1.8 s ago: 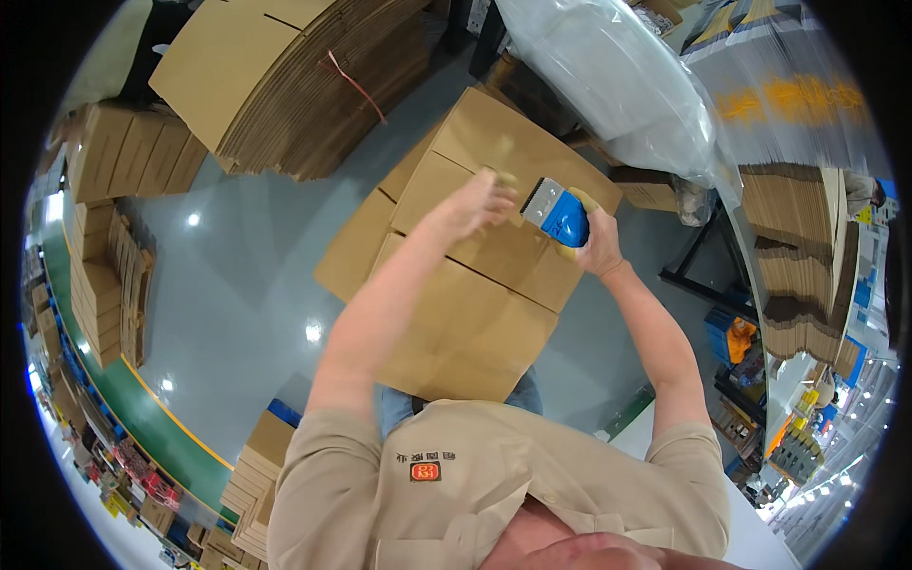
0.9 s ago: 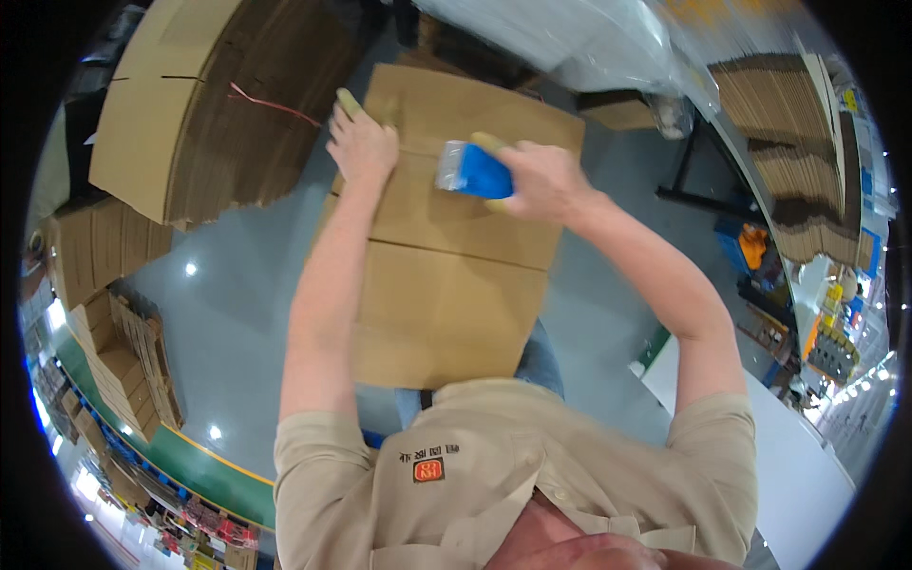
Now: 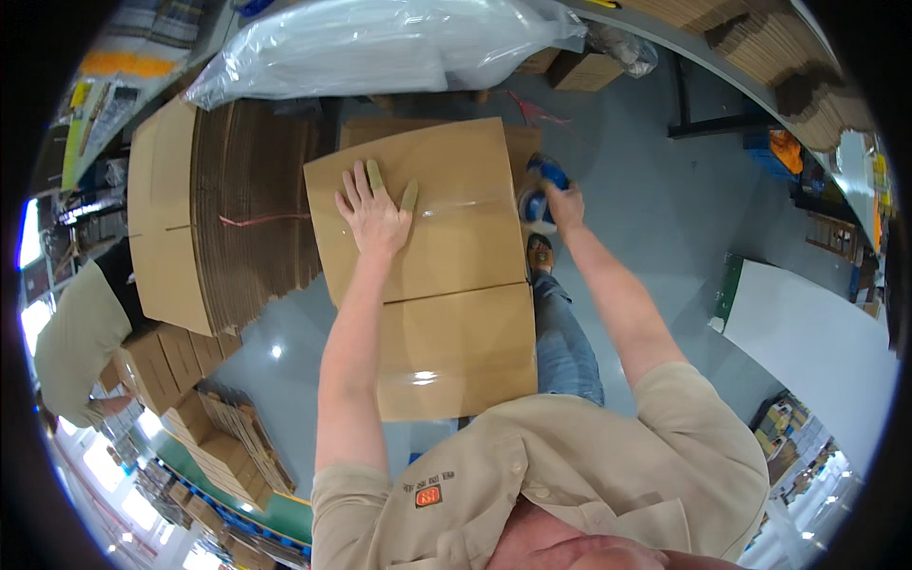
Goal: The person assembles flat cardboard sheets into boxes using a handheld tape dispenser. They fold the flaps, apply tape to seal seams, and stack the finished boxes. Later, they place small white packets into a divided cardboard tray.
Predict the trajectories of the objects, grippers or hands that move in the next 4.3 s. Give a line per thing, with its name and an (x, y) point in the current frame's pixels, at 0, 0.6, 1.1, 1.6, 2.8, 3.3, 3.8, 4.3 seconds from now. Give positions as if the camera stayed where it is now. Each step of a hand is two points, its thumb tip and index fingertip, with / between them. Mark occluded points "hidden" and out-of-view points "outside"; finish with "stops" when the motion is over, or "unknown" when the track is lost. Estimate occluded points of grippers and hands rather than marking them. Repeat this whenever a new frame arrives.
blue handheld tape dispenser: (542, 192) (558, 350) outside outside hidden hidden hidden hidden
sealed brown cardboard box: (420, 211) (412, 201) (412, 201) hidden hidden (282, 309) (367, 317) (388, 342)
sealed brown cardboard box: (453, 353) (448, 389) (406, 569) (356, 538) (307, 343) (341, 401) (407, 435) (437, 426)
left hand: (407, 189)/(368, 163) (363, 398)/(365, 387) outside (278, 538)/(211, 519) (246, 361)/(215, 368) (300, 468)/(268, 476) (358, 501)/(358, 477) (393, 478)/(395, 458)
right hand: (545, 182)/(558, 185) (540, 348)/(572, 339) outside/(552, 562) outside/(734, 532) (439, 123)/(434, 126) (406, 265)/(402, 232) (356, 244)/(377, 256) (342, 312)/(362, 315)

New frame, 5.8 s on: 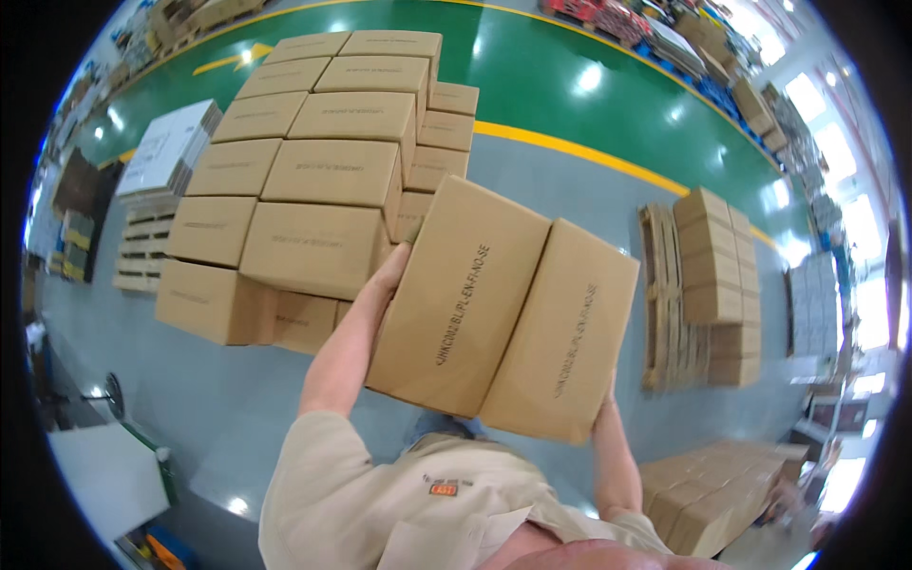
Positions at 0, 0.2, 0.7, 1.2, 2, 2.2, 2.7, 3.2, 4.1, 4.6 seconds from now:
sealed brown cardboard box: (561, 331) (557, 253) (536, 216) (553, 211) (525, 74) (508, 52) (517, 51) (511, 77) (502, 134) (502, 134)
sealed brown cardboard box: (459, 296) (448, 263) (471, 282) (471, 282) (471, 282) (471, 282) (471, 282) (471, 282) (471, 282) (504, 309)
left hand: (419, 219)/(447, 238) (426, 167)/(449, 185) (470, 170)/(448, 163) (552, 198)/(514, 181) (518, 59)/(487, 51) (500, 43)/(474, 36) (513, 61)/(493, 52) (524, 70)/(507, 80) (500, 292)/(494, 316) (510, 356)/(512, 360)
right hand: (610, 338)/(582, 331) (599, 266)/(570, 269) (579, 215)/(550, 224) (573, 230)/(549, 234) (556, 85)/(532, 93) (535, 60)/(515, 71) (534, 62)/(537, 71) (531, 39)/(527, 46) (521, 172)/(508, 167) (493, 244)/(494, 232)

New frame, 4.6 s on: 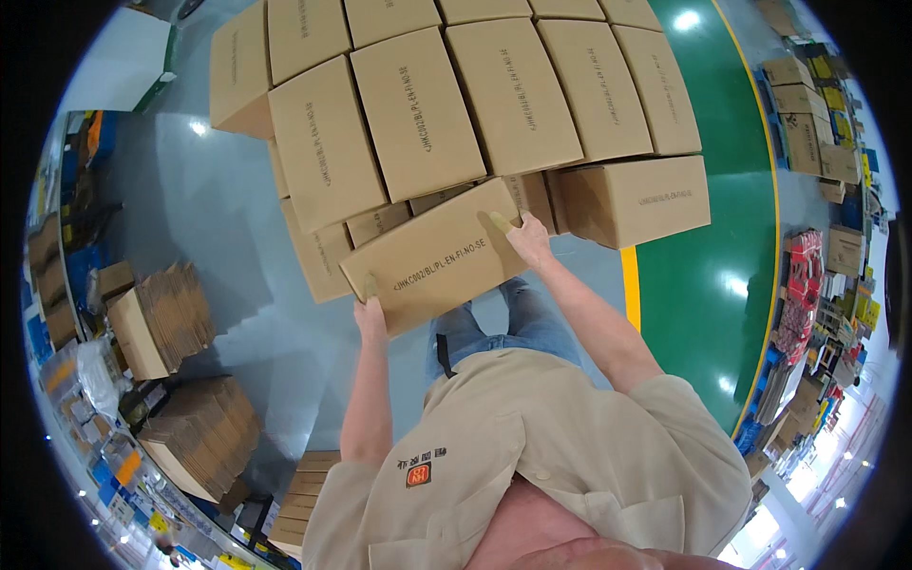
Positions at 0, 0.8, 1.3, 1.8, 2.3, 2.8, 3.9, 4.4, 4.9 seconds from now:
sealed brown cardboard box: (435, 258) (511, 227) (528, 209) (538, 221) (526, 238) (359, 368) hidden hidden hidden
foldable brown cardboard carton: hidden hidden hidden hidden hidden hidden (115, 355) (124, 380) (96, 385)
left hand: (369, 282)/(372, 287) (458, 223)/(438, 240) (466, 213)/(449, 225) (471, 226)/(451, 239) (454, 246)/(423, 243) (314, 412)/(318, 412) (141, 339)/(150, 340) (147, 354)/(149, 350) (122, 385)/(124, 381)
right hand: (492, 218)/(515, 216) (578, 202)/(582, 196) (594, 186)/(599, 185) (591, 198)/(595, 200) (575, 209)/(600, 206) (337, 389)/(345, 379) (133, 271)/(138, 262) (118, 310)/(119, 299) (97, 331)/(100, 326)

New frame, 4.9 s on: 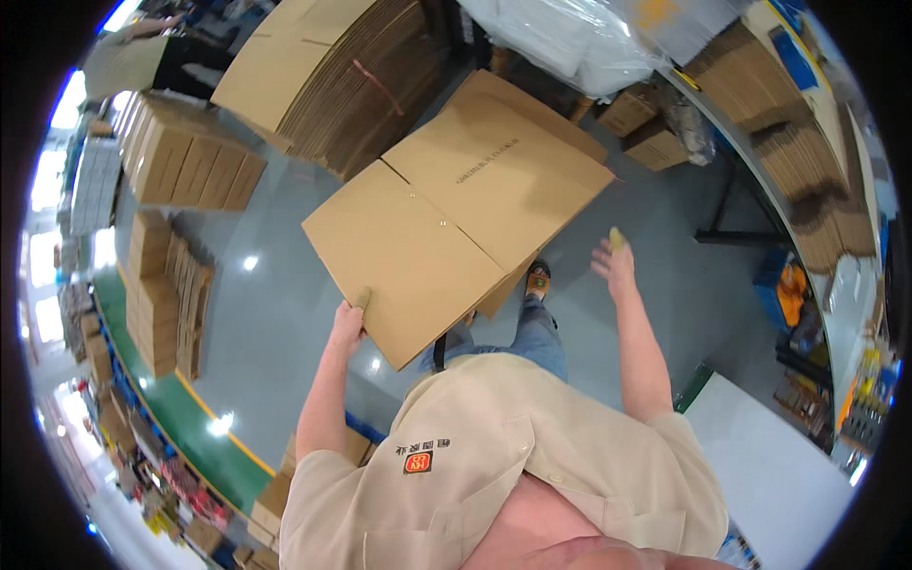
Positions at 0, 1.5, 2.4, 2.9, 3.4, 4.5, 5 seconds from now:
blue handheld tape dispenser: (792, 57) (792, 57) (792, 57) (792, 57) (792, 57) (823, 124) (534, 222)
foldable brown cardboard carton: (456, 221) (473, 230) (444, 207) (441, 212) (450, 204) (491, 237) (486, 231)
left hand: (368, 294)/(373, 301) (324, 249)/(328, 220) (391, 314)/(388, 274) (381, 212)/(330, 198) (375, 195)/(365, 194) (388, 242)/(362, 217) (414, 229)/(379, 208)
right hand: (609, 239)/(608, 239) (626, 180)/(620, 163) (463, 215)/(478, 181) (454, 190)/(469, 148) (538, 179)/(546, 168) (828, 125)/(829, 131) (570, 240)/(542, 186)

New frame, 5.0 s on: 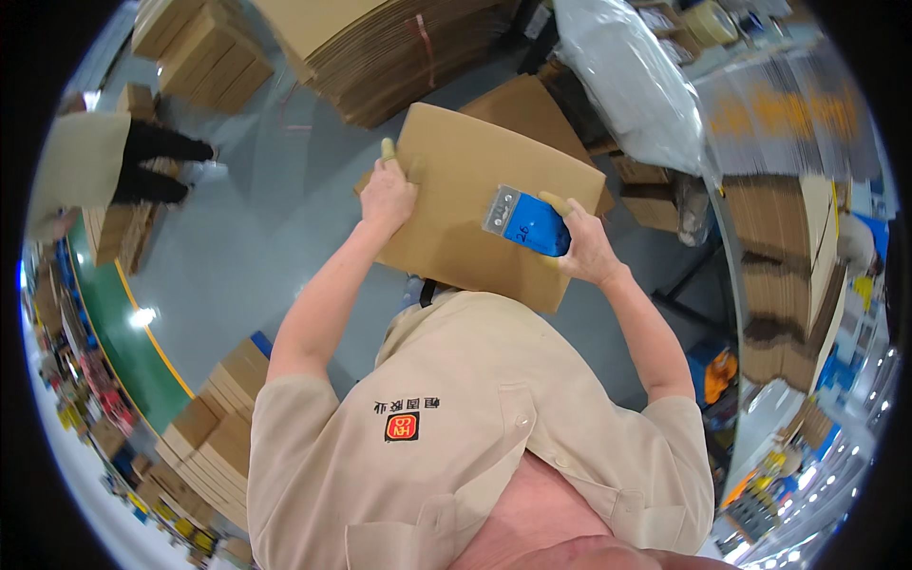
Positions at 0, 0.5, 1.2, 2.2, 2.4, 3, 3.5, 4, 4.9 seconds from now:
blue handheld tape dispenser: (529, 222) (539, 238) (466, 211) (599, 247) (617, 249) (619, 199) (593, 175) (561, 130) (721, 178)
foldable brown cardboard carton: (477, 207) (471, 211) (488, 217) (484, 223) (490, 214) (475, 129) (422, 156) (425, 174) (535, 136)
left hand: (411, 177)/(387, 145) (491, 210)/(507, 215) (387, 184)/(392, 189) (487, 188)/(468, 140) (512, 190)/(485, 138) (313, 156)/(329, 143) (387, 213)/(374, 200) (362, 254)/(362, 240) (453, 215)/(465, 208)
right hand: (550, 249)/(547, 193) (551, 263)/(554, 209) (492, 236)/(486, 189) (594, 260)/(597, 238) (621, 227)/(607, 227) (593, 200)/(620, 200) (575, 173)/(616, 166) (542, 141)/(553, 127) (736, 192)/(729, 172)

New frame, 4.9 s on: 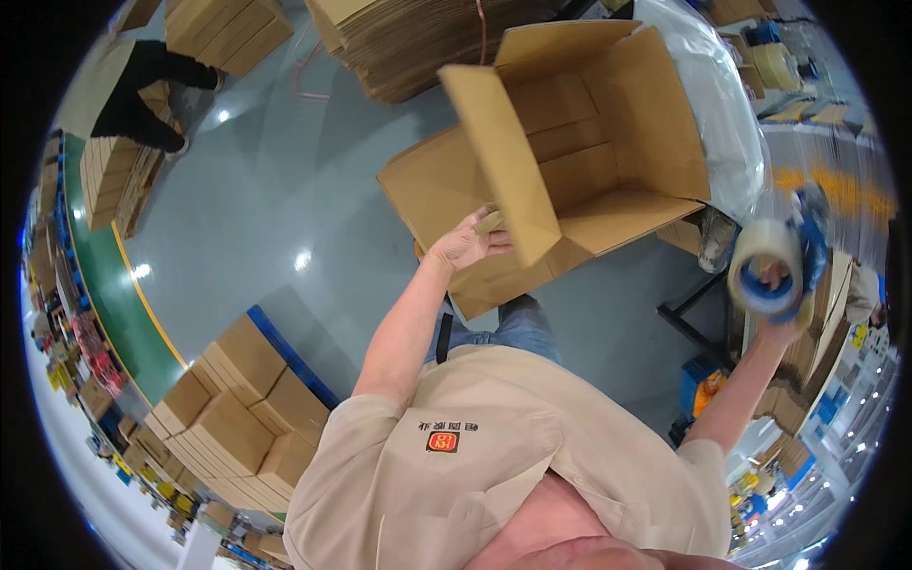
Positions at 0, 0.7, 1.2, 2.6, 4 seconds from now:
blue handheld tape dispenser: (781, 259) (538, 193) (549, 174) (613, 295) (613, 331)
foldable brown cardboard carton: (584, 150) (596, 149) (599, 132) (583, 76) (561, 186)
foldable brown cardboard carton: (449, 199) (481, 222) (468, 239) (444, 266) (450, 308)
left hand: (484, 223)/(497, 215) (454, 257)/(445, 256) (408, 285)/(412, 268) (523, 130)/(559, 117) (287, 210)/(295, 193)
right hand: (788, 273)/(783, 244) (522, 206)/(553, 192) (539, 192)/(567, 172) (618, 308)/(629, 290) (628, 339)/(623, 337)

